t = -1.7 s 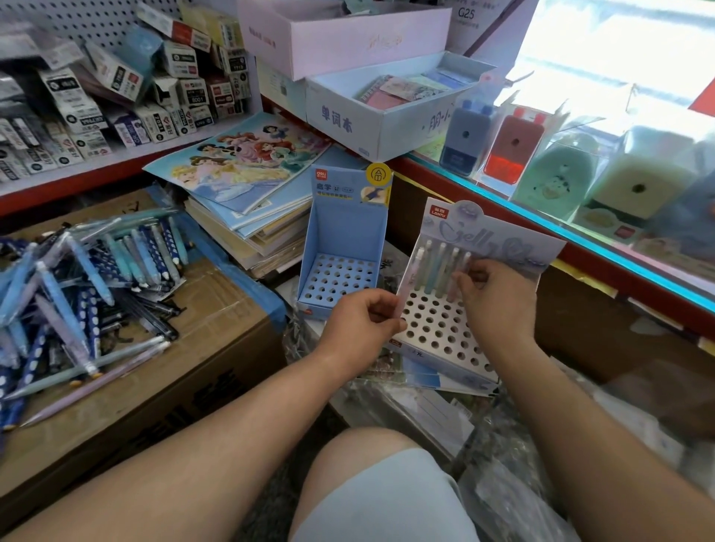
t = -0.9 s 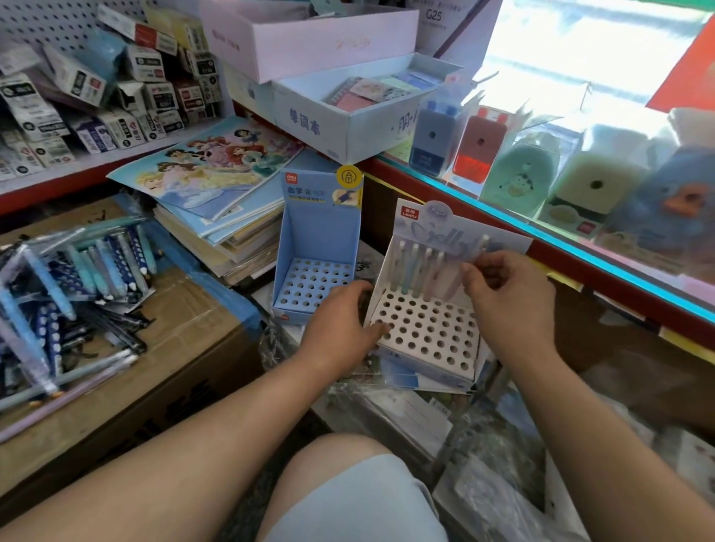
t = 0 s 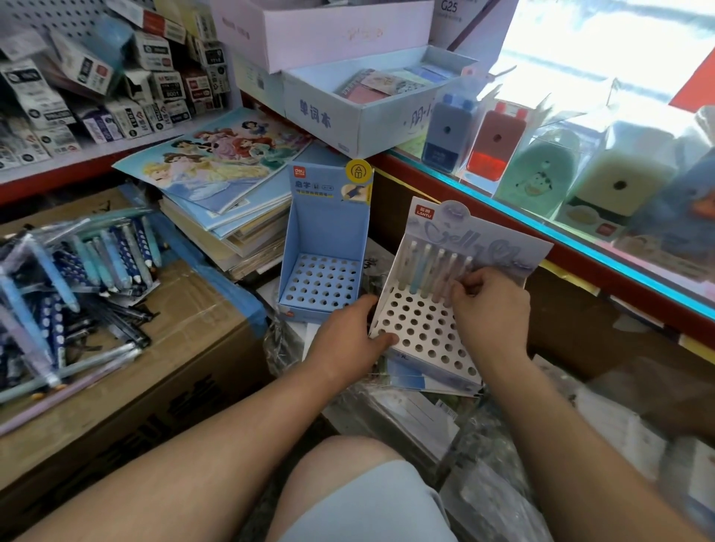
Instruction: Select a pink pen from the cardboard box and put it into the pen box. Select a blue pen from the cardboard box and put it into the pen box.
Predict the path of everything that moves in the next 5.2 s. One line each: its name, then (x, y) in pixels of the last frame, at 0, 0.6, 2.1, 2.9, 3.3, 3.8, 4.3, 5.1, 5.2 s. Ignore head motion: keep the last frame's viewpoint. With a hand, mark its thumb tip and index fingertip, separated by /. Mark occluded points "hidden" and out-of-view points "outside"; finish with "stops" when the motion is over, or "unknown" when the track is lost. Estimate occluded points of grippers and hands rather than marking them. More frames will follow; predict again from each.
pale green pen: (67, 372) (67, 372) (81, 365) outside outside outside outside outside outside
pink pen: (69, 391) (69, 391) (69, 391) (57, 394) (66, 369) outside outside outside outside
left hand: (396, 332)/(386, 299) (361, 302)/(349, 282) outside outside outside outside outside outside outside
right hand: (459, 281)/(460, 286) (415, 311)/(430, 297) (88, 365)/(79, 358) (72, 389)/(73, 355) (62, 361)/(79, 354) outside outside/(40, 369) (37, 375)/(64, 375) (37, 362)/(62, 362)

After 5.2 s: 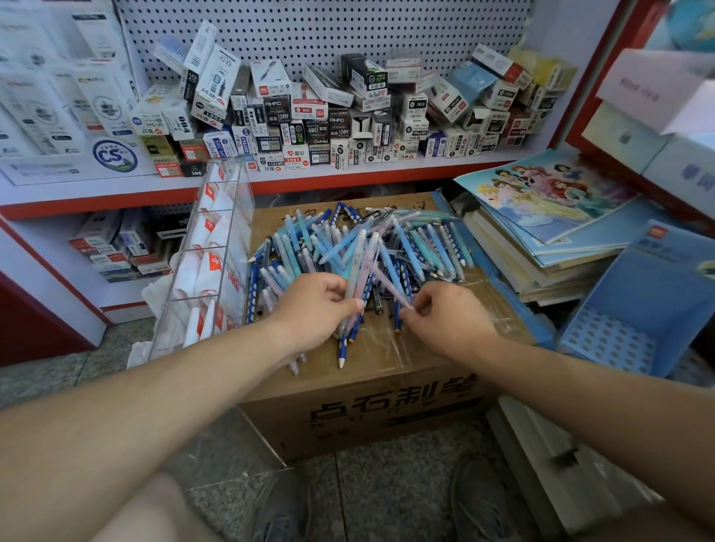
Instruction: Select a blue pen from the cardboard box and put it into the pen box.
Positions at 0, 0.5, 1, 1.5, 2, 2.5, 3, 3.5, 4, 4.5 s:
pale green pen: (354, 272) (366, 256) (372, 288) (349, 274) (344, 264) (330, 262) (337, 265) (420, 245) outside outside
pink pen: (365, 272) (376, 256) (382, 289) (357, 275) (350, 261) (339, 262) (344, 265) (429, 243) outside outside
lilac pink pen: (393, 289) (433, 276) (389, 289) (363, 271) (355, 256) (344, 260) (347, 261) (465, 244) outside outside
light blue pen: (408, 249) (408, 249) (407, 248) (406, 247) (368, 259) (354, 265) (359, 267) (448, 248) outside outside
light blue pen: (390, 266) (390, 266) (390, 266) (390, 266) (390, 266) (390, 266) (381, 254) (541, 228) outside outside
left hand: (362, 303)/(363, 300) (375, 284)/(375, 291) (381, 325)/(388, 311) (368, 302)/(368, 296) (368, 285)/(368, 274) (361, 288)/(356, 276) (362, 295)/(355, 276) (442, 281)/(441, 266) outside outside
right hand: (402, 307)/(415, 314) (451, 230)/(451, 236) (395, 255)/(396, 255) (414, 270)/(425, 268) (374, 305)/(384, 303) (378, 282)/(389, 288) (383, 276)/(399, 268) (498, 231)/(541, 161) outside outside

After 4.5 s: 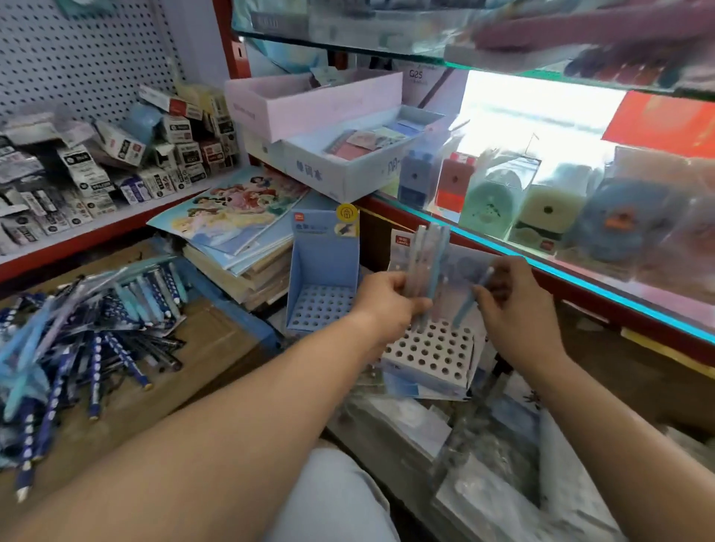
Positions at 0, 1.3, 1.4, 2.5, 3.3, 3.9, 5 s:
pale green pen: (414, 268) (416, 295) (417, 297) (409, 295) (435, 306) (411, 294) (409, 299)
pink pen: (423, 268) (425, 296) (425, 297) (419, 295) (443, 306) (421, 292) (419, 295)
lilac pink pen: (431, 270) (432, 298) (433, 298) (425, 297) (450, 306) (487, 303) (483, 305)
light blue pen: (439, 272) (440, 297) (445, 297) (470, 310) stops
light blue pen: (473, 297) hidden hidden (457, 304) stops
left hand: (427, 303)/(428, 288) (427, 341)/(429, 324) (425, 341)/(426, 325) (422, 338)/(419, 320) (439, 355)/(447, 340) (425, 335)/(422, 323) (421, 339)/(421, 324)
right hand: (473, 287)/(485, 269) (446, 281)/(444, 270) (451, 280)/(452, 272) (472, 297)/(480, 293) (453, 301)/(450, 282) (491, 296)/(495, 286) (470, 294)/(472, 291)

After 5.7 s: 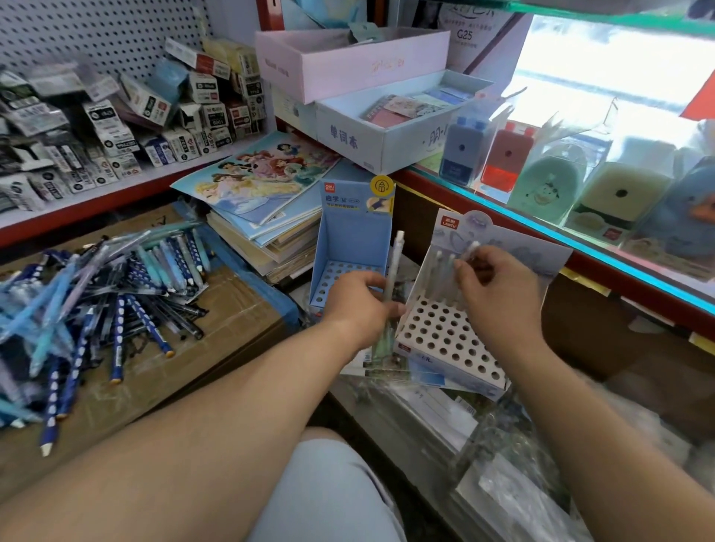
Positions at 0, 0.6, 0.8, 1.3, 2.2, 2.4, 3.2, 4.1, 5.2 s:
pale green pen: (392, 272) (400, 272) (399, 272) (404, 275) (456, 279) (450, 281) (455, 282) hidden hidden
pink pen: (460, 266) (435, 268) (437, 271) (443, 274) hidden hidden (443, 278) hidden hidden
dark blue spotted pencil: (149, 325) (149, 325) (149, 325) (149, 325) (149, 325) (149, 325) (149, 325) (149, 325) (98, 317)
left hand: (406, 303)/(395, 280) (401, 301)/(400, 286) (399, 303)/(399, 290) (401, 305)/(402, 289) (417, 335)/(411, 312) (416, 334)/(409, 310) (405, 327)/(392, 308) (56, 376)/outside (41, 351)/(40, 319)
right hand: (460, 259)/(459, 255) (437, 259)/(442, 250) (443, 262)/(448, 254) (431, 279)/(436, 280) (455, 269)/(457, 268) (450, 272)/(454, 264) (430, 309)/(440, 295) (104, 347)/(121, 293) (72, 287)/(87, 292)

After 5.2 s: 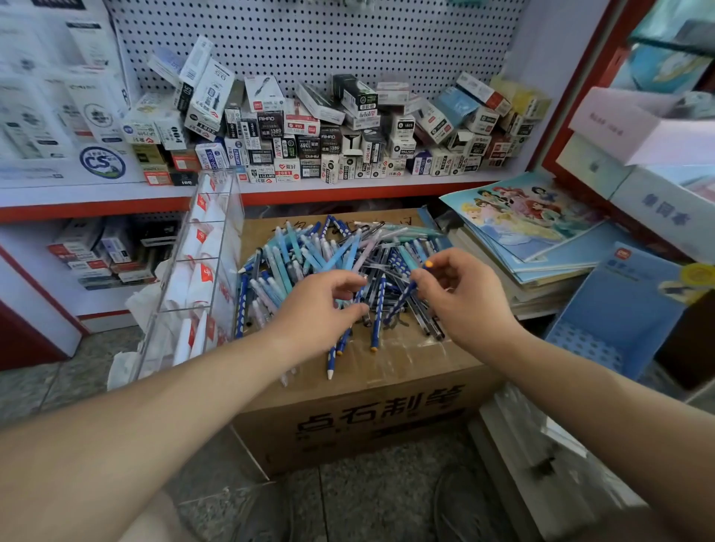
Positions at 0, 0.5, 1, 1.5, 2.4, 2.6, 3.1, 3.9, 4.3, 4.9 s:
dark blue spotted pencil: (407, 294) (339, 293) (352, 297) (365, 289) (314, 295) (315, 295) (317, 295) (317, 295) (323, 298) (294, 291)
dark blue spotted pencil: (378, 313) (378, 310) (395, 301) (410, 303) (322, 297) (323, 297) (325, 297) (325, 295) (332, 299) (303, 290)
dark blue spotted pencil: (351, 320) (351, 320) hidden hidden (349, 326) (359, 322) (365, 327) (355, 305) (340, 302) (310, 293)
dark blue spotted pencil: (332, 358) (332, 358) (332, 358) (332, 358) (332, 358) (332, 358) (332, 358) (332, 358) (332, 358) (354, 347)
left hand: (369, 304)/(367, 278) (343, 309)/(336, 296) (353, 315)/(347, 305) (371, 310)/(360, 287) (328, 306)/(307, 283) (325, 309)/(308, 284) (329, 310)/(312, 286) (328, 309)/(329, 297) (340, 322)/(333, 299) (316, 306)/(305, 278)
right hand: (417, 267)/(421, 275) (368, 335)/(393, 325) (402, 329)/(415, 339) (422, 265)/(425, 271) (348, 335)/(341, 318) (359, 337)/(347, 324) (366, 343)/(351, 336) (351, 303)/(352, 299) (337, 286)/(344, 285) (338, 362)/(348, 358)

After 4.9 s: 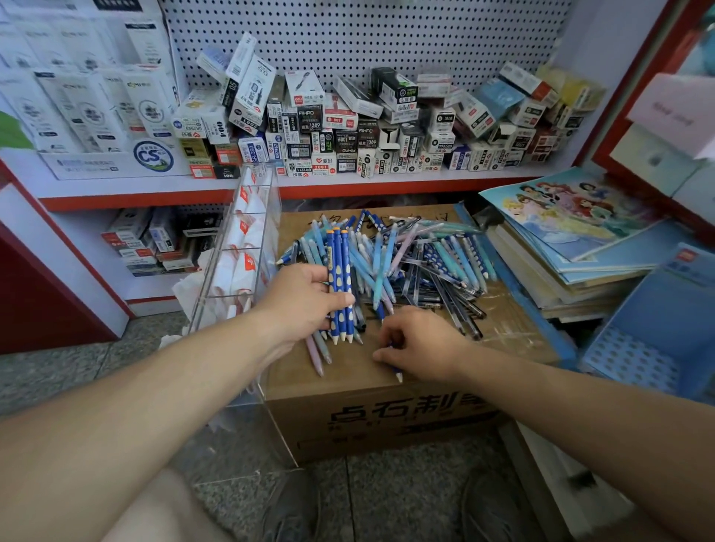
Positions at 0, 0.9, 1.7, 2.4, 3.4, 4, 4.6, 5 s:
dark blue spotted pencil: (332, 283) (374, 303) (367, 292) (396, 290) (394, 291) (406, 289) (504, 295) (565, 312)
dark blue spotted pencil: (340, 283) (381, 303) (374, 291) (404, 288) (401, 289) (413, 287) (513, 294) (574, 314)
dark blue spotted pencil: (347, 285) (389, 304) (381, 295) (410, 291) (407, 292) (420, 290) (521, 299) (581, 318)
dark blue spotted pencil: (389, 341) (406, 314) (394, 297) (427, 291) (425, 293) (439, 293) (560, 306) (630, 330)
dark blue spotted pencil: (475, 257) (475, 257) (475, 257) (479, 255) (484, 264) (493, 269) (614, 282) (698, 313)
left hand: (355, 298)/(343, 271) (396, 319)/(398, 307) (385, 301)/(390, 292) (414, 299)/(419, 288) (413, 302)/(417, 290) (425, 300)/(427, 287) (523, 308)/(529, 298) (581, 327)/(589, 317)
right hand: (373, 355)/(383, 351) (396, 323)/(401, 314) (482, 253)/(479, 258) (475, 272)/(497, 270) (489, 270)/(497, 267) (502, 278)/(508, 277) (620, 324)/(610, 315) (665, 337)/(674, 339)

